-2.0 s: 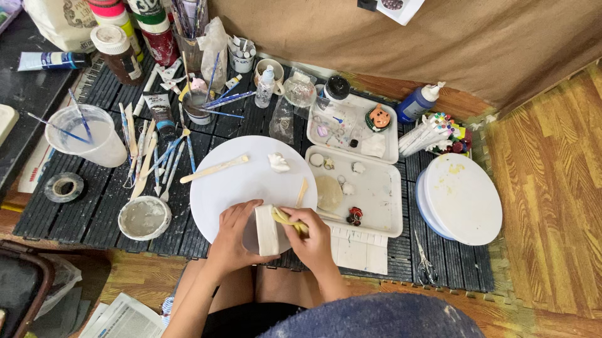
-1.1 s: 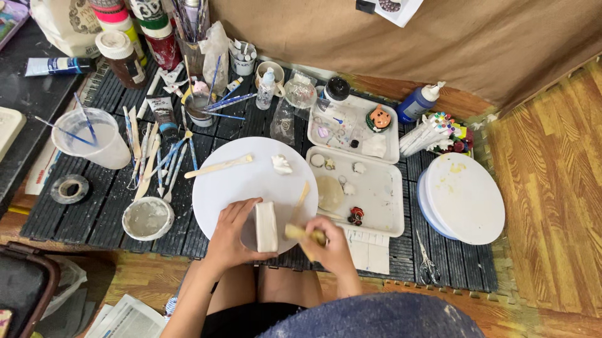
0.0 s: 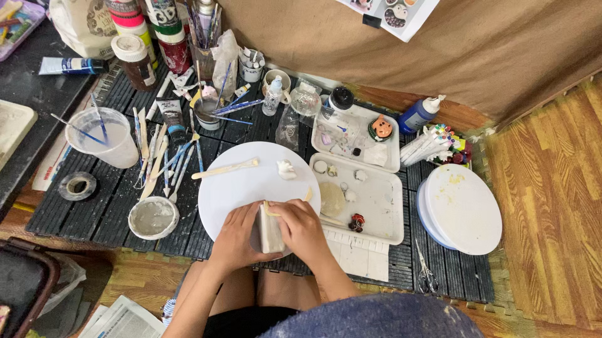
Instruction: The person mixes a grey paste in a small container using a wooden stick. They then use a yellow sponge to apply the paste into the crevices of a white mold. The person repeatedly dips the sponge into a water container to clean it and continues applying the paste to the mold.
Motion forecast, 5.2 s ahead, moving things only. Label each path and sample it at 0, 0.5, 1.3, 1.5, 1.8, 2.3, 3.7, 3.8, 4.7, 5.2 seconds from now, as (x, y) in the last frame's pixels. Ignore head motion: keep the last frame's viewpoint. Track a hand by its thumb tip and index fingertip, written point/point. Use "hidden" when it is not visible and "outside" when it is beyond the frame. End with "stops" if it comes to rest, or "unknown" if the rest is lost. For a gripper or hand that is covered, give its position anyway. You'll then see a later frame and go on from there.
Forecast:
white toothed clay mold: (270, 229) (271, 227) (270, 225) (274, 226) (281, 227) (281, 225) (258, 222) (256, 220) (256, 223) (262, 228)
yellow sponge: (271, 210) (280, 264) (290, 230) (288, 232) (296, 237) (299, 249) (247, 241) (239, 235) (248, 230) (270, 263)
left hand: (280, 254)/(259, 201) (275, 253)/(260, 200) (284, 247)/(257, 200) (292, 245)/(265, 202) (297, 244)/(268, 201) (295, 246)/(264, 199) (266, 256)/(242, 215) (264, 259)/(241, 215) (263, 258)/(240, 216) (269, 254)/(239, 213)
right hand: (279, 216)/(274, 210) (286, 264)/(283, 260) (291, 231)/(293, 226) (295, 240)/(291, 235) (301, 247)/(298, 246) (302, 251)/(303, 249) (257, 246)/(253, 239) (252, 242)/(244, 237) (254, 240)/(249, 237) (279, 269)/(273, 265)

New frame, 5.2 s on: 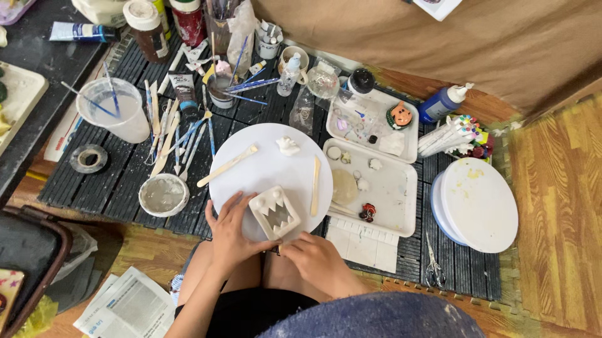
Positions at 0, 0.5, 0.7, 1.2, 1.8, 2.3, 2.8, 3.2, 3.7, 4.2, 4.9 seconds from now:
white toothed clay mold: (275, 213) (276, 214) (273, 216) (275, 215) (272, 211) (268, 213) (257, 203) (256, 199) (260, 204) stops
yellow sponge: (280, 249) (304, 201) (296, 204) (310, 235) (300, 203) (311, 233) (299, 188) (293, 189) (297, 214) (287, 205) (314, 197)
left hand: (280, 240)/(252, 196) (279, 243)/(255, 196) (274, 244)/(253, 194) (272, 243)/(256, 195) (270, 241)/(249, 187) (268, 244)/(254, 189) (241, 236)/(239, 186) (261, 224)/(241, 181) (260, 226)/(254, 182) (259, 228)/(255, 186) (261, 226)/(240, 182)
right hand: (289, 256)/(284, 251) (303, 203)/(304, 199) (296, 207)/(293, 201) (303, 233)/(304, 234) (293, 200)/(298, 195) (306, 233)/(309, 228) (294, 191)/(294, 182) (289, 191)/(286, 182) (292, 212)/(288, 207) (294, 209)/(288, 206) (309, 200)/(308, 191)

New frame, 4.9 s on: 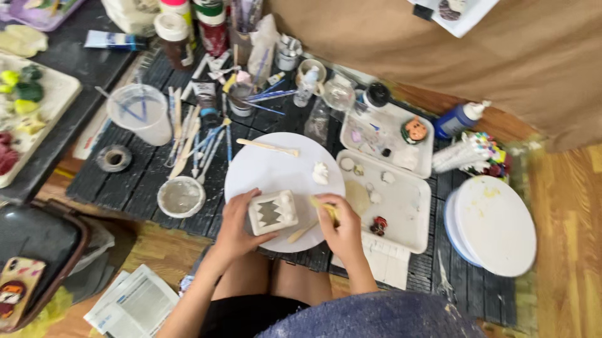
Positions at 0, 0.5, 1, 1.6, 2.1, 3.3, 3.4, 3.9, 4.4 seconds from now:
white toothed clay mold: (273, 212) (257, 221) (257, 221) (257, 221) (257, 221) (257, 221) (257, 221) (257, 221) (267, 219)
yellow sponge: (325, 208) (226, 171) (148, 111) (155, 99) (164, 116) (147, 108) (146, 112) (142, 111) (314, 209)
left hand: (274, 234)/(255, 191) (227, 230)/(201, 207) (147, 173)/(130, 164) (173, 202)/(154, 188) (190, 212)/(172, 197) (204, 217)/(187, 199) (196, 217)/(178, 200) (186, 224)/(170, 205) (276, 245)/(250, 197)
right hand: (320, 211)/(320, 202) (225, 172)/(226, 162) (156, 117)/(149, 97) (153, 102)/(150, 83) (172, 118)/(164, 108) (152, 109)/(135, 99) (149, 110)/(140, 109) (147, 115)/(130, 106) (313, 212)/(313, 203)

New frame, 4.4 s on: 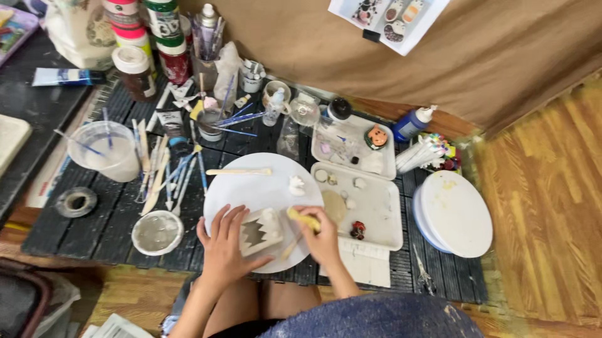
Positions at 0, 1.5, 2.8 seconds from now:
white toothed clay mold: (260, 232) (270, 226) (267, 222)
yellow sponge: (304, 219) (306, 227) (290, 204)
left hand: (271, 257)/(243, 212) (279, 246)/(261, 207) (272, 245)/(244, 206)
right hand: (303, 221)/(303, 212) (303, 228)/(300, 221) (294, 205)/(285, 204)

